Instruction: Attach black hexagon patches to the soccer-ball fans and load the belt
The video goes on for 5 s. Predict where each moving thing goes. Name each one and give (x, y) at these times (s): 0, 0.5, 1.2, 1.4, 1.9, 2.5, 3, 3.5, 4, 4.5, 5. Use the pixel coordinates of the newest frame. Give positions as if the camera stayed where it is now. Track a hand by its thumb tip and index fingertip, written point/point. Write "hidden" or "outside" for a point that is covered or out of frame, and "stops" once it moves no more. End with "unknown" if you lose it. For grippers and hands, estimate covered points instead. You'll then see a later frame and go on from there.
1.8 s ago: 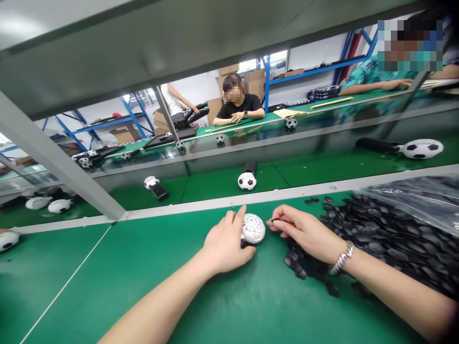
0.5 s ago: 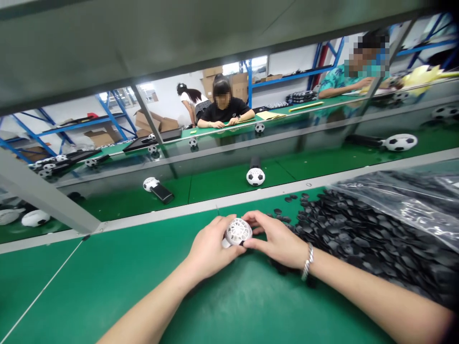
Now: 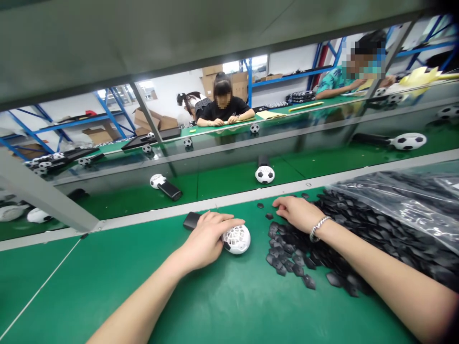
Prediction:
black hexagon patch: (260, 205) (256, 201) (247, 235) (245, 238) (243, 244) (241, 250) (229, 247) (227, 246) (226, 245) hidden hidden
black hexagon patch: hidden hidden hidden hidden hidden (269, 216) (259, 225) (247, 234) (241, 241) stops
left hand: (215, 240)/(245, 223) (217, 239)/(241, 220) (229, 253)/(238, 220) (234, 256)/(239, 219) (247, 253)/(238, 219) (247, 265)/(241, 224) (235, 257)/(245, 225) (237, 259)/(243, 223) (244, 251)/(244, 225) (242, 251)/(247, 230) (252, 261)/(240, 225)
right hand: (279, 210)/(273, 211) (253, 202)/(255, 200) (250, 233)/(247, 237) (250, 237)/(245, 243) (245, 239)/(245, 234) (269, 207)/(270, 209) (271, 217)/(268, 221) (250, 232)/(248, 237) (240, 241)/(245, 241) (238, 244)/(247, 241) unknown

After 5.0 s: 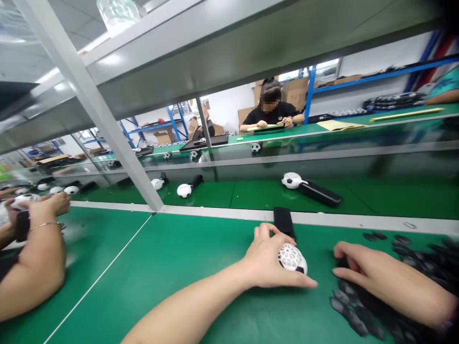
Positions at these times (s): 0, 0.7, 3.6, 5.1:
soccer-ball fan with black handle: (290, 256) (291, 258) (370, 197) (370, 197)
soccer-ball fan with black handle: (186, 188) (186, 188) (289, 246) (299, 254)
black hexagon patch: (300, 270) (276, 263) hidden hidden
black hexagon patch: hidden hidden (347, 256) (296, 267)
left hand: (316, 294)/(299, 247) (292, 283)/(302, 253) (296, 270)/(282, 213) (299, 272)/(292, 234)

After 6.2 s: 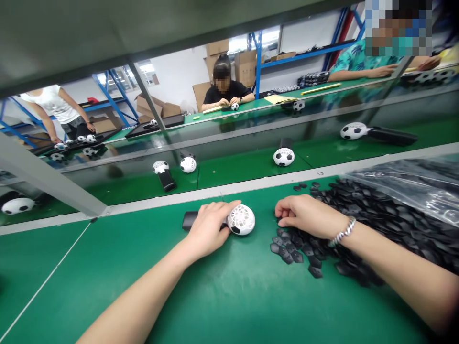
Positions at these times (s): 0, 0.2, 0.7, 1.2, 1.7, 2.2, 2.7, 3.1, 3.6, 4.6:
soccer-ball fan with black handle: (238, 220) (238, 222) (238, 220) (236, 220) (237, 220) (239, 222) (242, 229) (244, 228) (242, 227) (238, 223)
black hexagon patch: (278, 219) (276, 212) (263, 214) (248, 228) (248, 229) (240, 232) (234, 238) (237, 237) (235, 235) hidden
black hexagon patch: hidden hidden hidden hidden hidden hidden hidden (259, 224) (250, 234) (235, 232)
left hand: (225, 226)/(242, 203) (222, 226)/(244, 205) (222, 225)/(242, 203) (253, 236)/(241, 205) (251, 237)/(243, 209) (247, 243)/(248, 207) (252, 251)/(255, 216) (255, 252)/(256, 214) (257, 244)/(255, 216) (243, 243)/(247, 213)
right hand: (283, 219)/(282, 222) (288, 221)/(284, 227) (268, 212)/(261, 216) (251, 226)/(250, 231) (247, 227)/(253, 222) (278, 211)/(275, 212) (267, 213)/(260, 213) (260, 225)/(261, 229) (250, 233)/(256, 233) (301, 213)/(290, 220)

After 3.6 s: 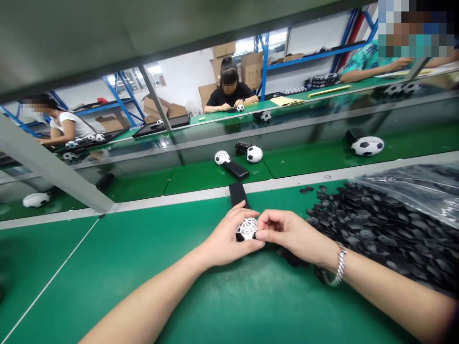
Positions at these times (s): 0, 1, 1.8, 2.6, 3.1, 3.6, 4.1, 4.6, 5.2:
soccer-ball fan with black handle: (247, 228) (253, 223) (246, 228) (236, 234) (198, 247) (210, 235) (242, 215) (243, 213) (222, 220)
black hexagon patch: (255, 235) (240, 233) (237, 236) (240, 240) (239, 236) (237, 233) (237, 232) (238, 233) hidden
black hexagon patch: hidden hidden (257, 231) (255, 237) (258, 237) (253, 232) (252, 232) (253, 231) (256, 216)
left hand: (262, 246)/(261, 217) (248, 244)/(253, 214) (247, 246)/(254, 218) (253, 242)/(255, 223) (259, 250)/(257, 223) (255, 241)/(254, 218) (252, 239)/(252, 216) (254, 238)/(253, 216) (257, 230)/(251, 208)
right hand: (255, 234)/(261, 235) (308, 217)/(296, 223) (261, 229)/(255, 233) (254, 234)/(260, 236) (256, 232)/(266, 238) (255, 231)/(260, 231) (254, 229)/(257, 233) (254, 226)/(256, 228) (256, 219)/(265, 218)

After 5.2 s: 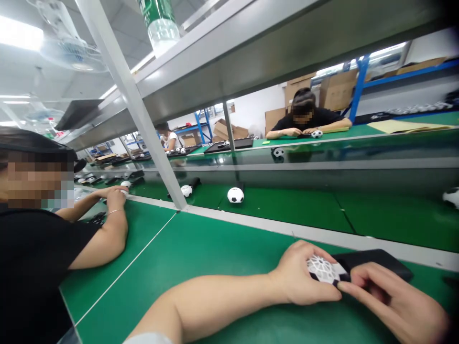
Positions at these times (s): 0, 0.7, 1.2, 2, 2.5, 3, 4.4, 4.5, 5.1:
soccer-ball fan with black handle: (330, 269) (405, 270) (393, 263) (327, 178) stops
soccer-ball fan with black handle: (236, 194) (236, 194) (236, 194) (270, 195) (277, 274) (321, 298) (284, 231) stops
soccer-ball fan with black handle: (187, 190) (187, 190) (187, 190) (187, 190) (187, 190) (187, 190) (248, 194) (245, 197) (209, 235)
black hexagon patch: (343, 279) (335, 285) hidden hidden hidden hidden hidden hidden hidden
left hand: (346, 301)/(338, 265) (333, 299)/(349, 269) (338, 290)/(346, 269) (279, 203)/(275, 194) (291, 319)/(294, 268) (304, 306)/(303, 272) (252, 201)/(247, 187) (247, 207)/(245, 193) (255, 247)/(249, 212)
right hand: (343, 284)/(360, 291) (358, 283)/(371, 293) (358, 291)/(356, 282) unknown

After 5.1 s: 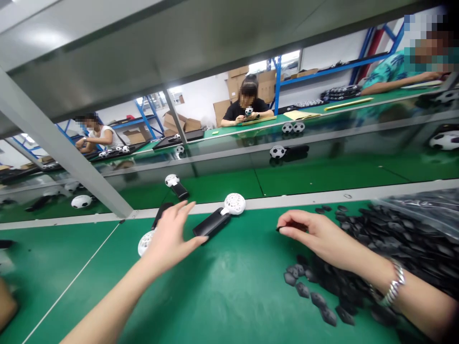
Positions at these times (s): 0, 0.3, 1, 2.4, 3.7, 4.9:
soccer-ball fan with black handle: (228, 209) (239, 218) (258, 236) (255, 239) (256, 240) (258, 244)
black hexagon patch: (279, 229) (275, 234) (265, 249) (252, 248) (250, 248) hidden
black hexagon patch: hidden hidden hidden (287, 258) (267, 250) (251, 251)
left hand: (201, 233)/(194, 203) (235, 232)/(242, 199) (269, 258)/(265, 221) (240, 242)/(263, 222) (272, 255)/(266, 226) (259, 268)/(273, 237)
right hand: (281, 227)/(282, 233) (278, 232)/(279, 238) (267, 247)/(271, 253) (294, 259)/(294, 265) (267, 244)/(271, 241) (279, 250)/(274, 255)

